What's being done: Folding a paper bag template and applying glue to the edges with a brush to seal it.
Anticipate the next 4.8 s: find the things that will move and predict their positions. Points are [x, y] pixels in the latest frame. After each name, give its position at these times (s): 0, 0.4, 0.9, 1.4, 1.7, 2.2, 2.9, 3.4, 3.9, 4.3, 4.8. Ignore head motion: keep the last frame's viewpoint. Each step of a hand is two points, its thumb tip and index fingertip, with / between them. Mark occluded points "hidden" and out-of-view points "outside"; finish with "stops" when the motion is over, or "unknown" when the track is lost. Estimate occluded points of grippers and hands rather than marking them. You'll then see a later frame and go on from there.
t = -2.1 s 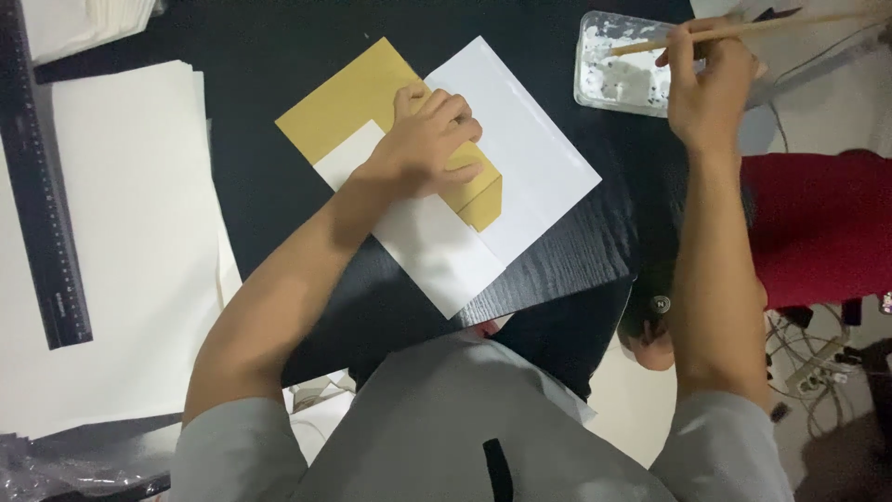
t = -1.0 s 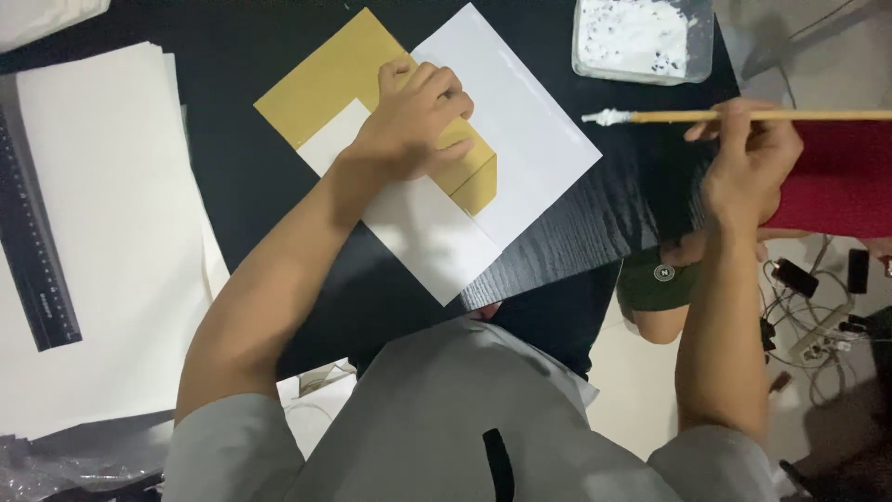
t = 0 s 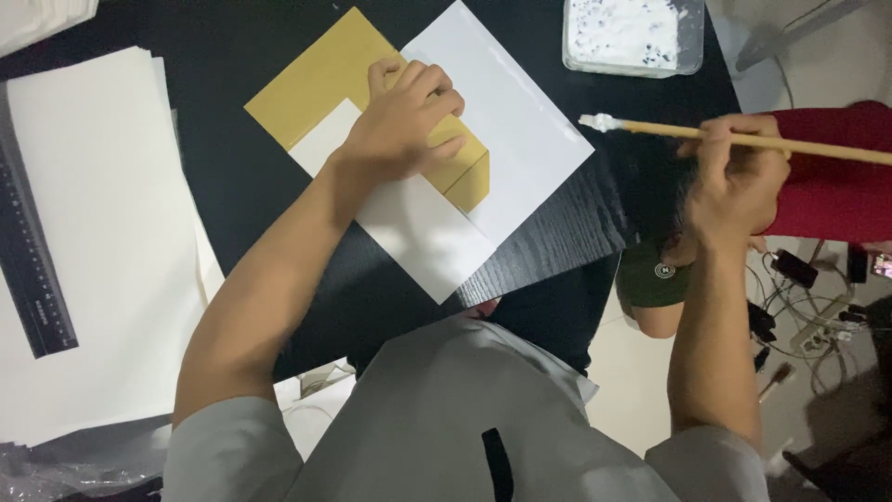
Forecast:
long wooden glue brush: [739, 139] [749, 65] [762, 5] outside outside [597, 21] [595, 41] [612, 66] [633, 93] [649, 116] [676, 136]
left hand: [461, 136]/[458, 113] [459, 139]/[454, 113] [457, 137]/[454, 114] [456, 135]/[458, 106] [452, 144]/[458, 96] [455, 144]/[454, 88] stops
right hand: [717, 122]/[713, 127] [706, 45]/[707, 43] [723, 3]/[734, 26] outside outside [544, 16]/[546, 12] [542, 31]/[542, 31] [557, 54]/[560, 55] [576, 82]/[578, 76] [592, 104]/[594, 97] [621, 127]/[615, 115]

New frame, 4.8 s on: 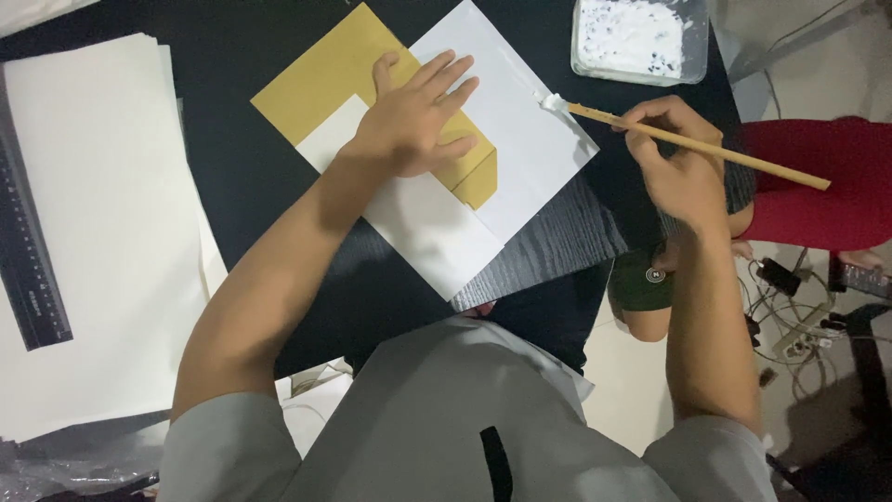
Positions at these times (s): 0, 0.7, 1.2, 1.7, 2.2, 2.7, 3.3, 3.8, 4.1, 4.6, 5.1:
long wooden glue brush: [687, 142] [699, 161] [720, 176] [748, 174] [778, 58] [736, 68] [709, 103] [660, 40] [619, 18] [706, 19] [766, 4]
right hand: [633, 132]/[628, 120] [642, 145]/[638, 136] [659, 165]/[652, 152] [704, 168]/[696, 154] [749, 46]/[747, 48] [700, 56]/[699, 60] [638, 97]/[635, 97] [600, 33]/[602, 28] [566, 15]/[564, 12] outside outside/[699, 5]

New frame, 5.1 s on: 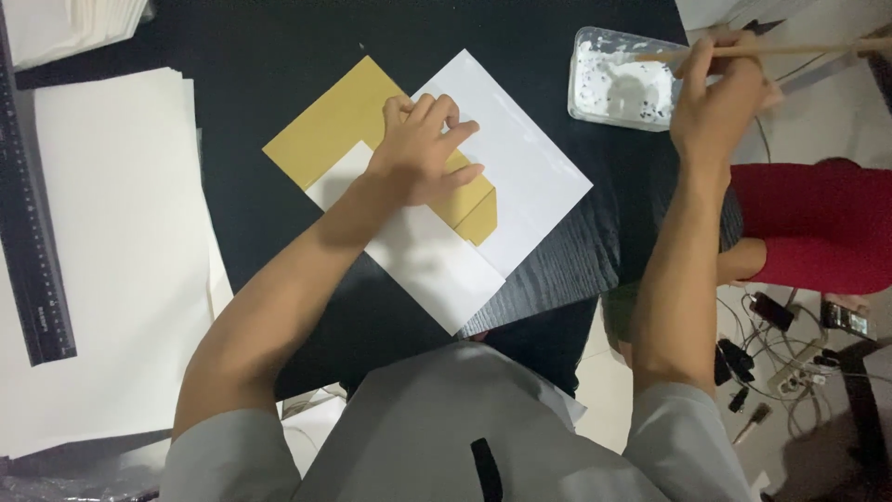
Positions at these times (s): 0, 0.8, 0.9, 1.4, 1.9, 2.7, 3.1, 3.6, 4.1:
long wooden glue brush: [753, 52] [735, 35] [737, 35] [742, 38] [634, 60] [612, 81] [605, 83] [612, 71] [623, 77]
right hand: [700, 38]/[690, 51] [672, 27]/[662, 43] [672, 26]/[660, 49] [689, 22]/[670, 58] [583, 49]/[578, 57] [553, 71]/[554, 72] [548, 77]/[547, 78] [559, 62]/[553, 68] [568, 59]/[564, 63]

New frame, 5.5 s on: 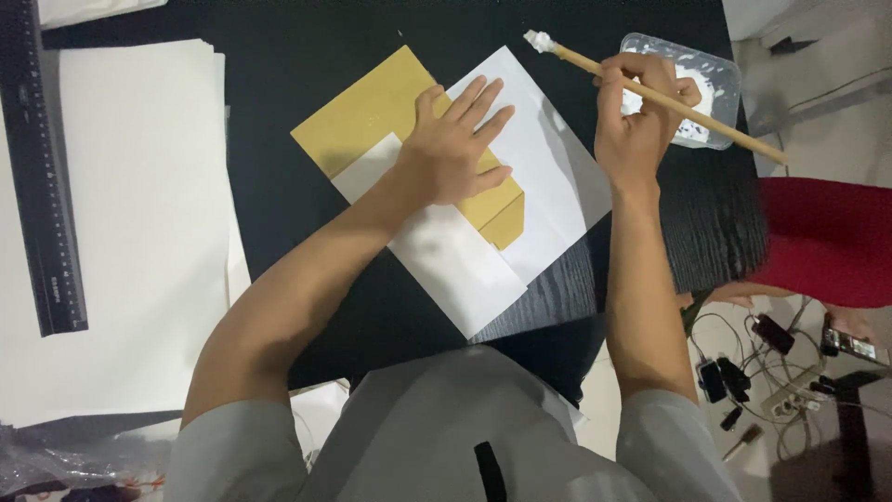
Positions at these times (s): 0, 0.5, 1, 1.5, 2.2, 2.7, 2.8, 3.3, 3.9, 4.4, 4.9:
long wooden glue brush: [655, 98] [623, 93] [617, 97] [632, 95] [669, 33] [662, 34] [681, 39] [656, 45] [642, 41] [679, 43] [693, 54]
right hand: [610, 65]/[601, 66] [574, 72]/[567, 70] [570, 77]/[562, 74] [581, 72]/[573, 74] [588, 39]/[585, 29] [602, 49]/[598, 51] [599, 44]/[589, 47] [574, 51]/[567, 52] [605, 52]/[600, 47] [604, 50]/[600, 62] [621, 48]/[611, 47]

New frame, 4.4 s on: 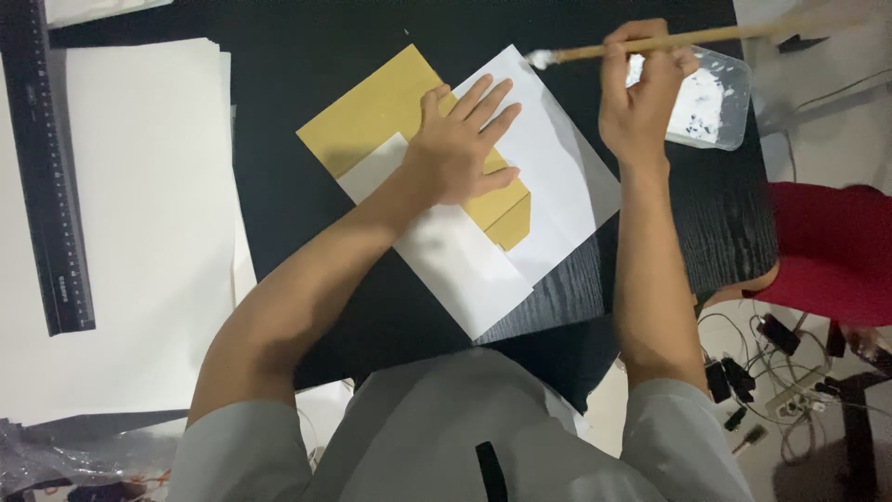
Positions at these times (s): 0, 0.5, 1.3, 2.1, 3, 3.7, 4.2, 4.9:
long wooden glue brush: [693, 38] [707, 50] [721, 44] [752, 54] [667, 1] [710, 58] [702, 36] [700, 49]
left hand: [518, 165]/[516, 106] [516, 169]/[515, 106] [517, 170]/[519, 106] [509, 145]/[497, 116] [494, 116]/[499, 86] [500, 111]/[493, 72] [500, 110]/[493, 66] [501, 117]/[495, 77]
right hand: [615, 45]/[611, 58] [632, 43]/[621, 43] [636, 42]/[633, 37] [656, 49]/[651, 45] [596, 15]/[596, 11] [627, 76]/[621, 70] [619, 56]/[620, 54] [624, 56]/[622, 46]

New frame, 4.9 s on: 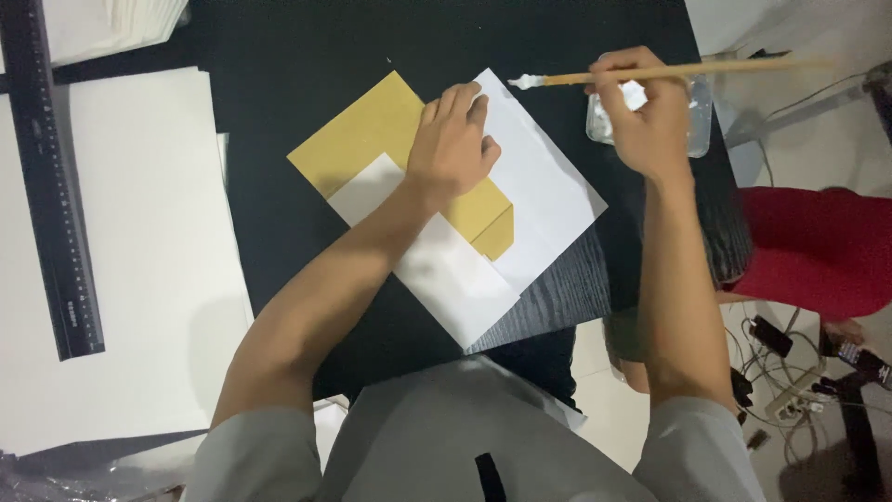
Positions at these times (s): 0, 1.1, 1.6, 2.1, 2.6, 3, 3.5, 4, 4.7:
long wooden glue brush: [669, 71] [685, 78] [605, 27] [678, 89] [659, 85] [666, 82] [685, 90] [695, 92] [681, 96]
right hand: [600, 80]/[597, 71] [608, 117]/[610, 119] [551, 53]/[550, 52] [628, 113]/[626, 120] [606, 115]/[603, 119] [605, 109]/[595, 104] [625, 110]/[624, 111] [609, 109]/[607, 103] [623, 122]/[625, 121]

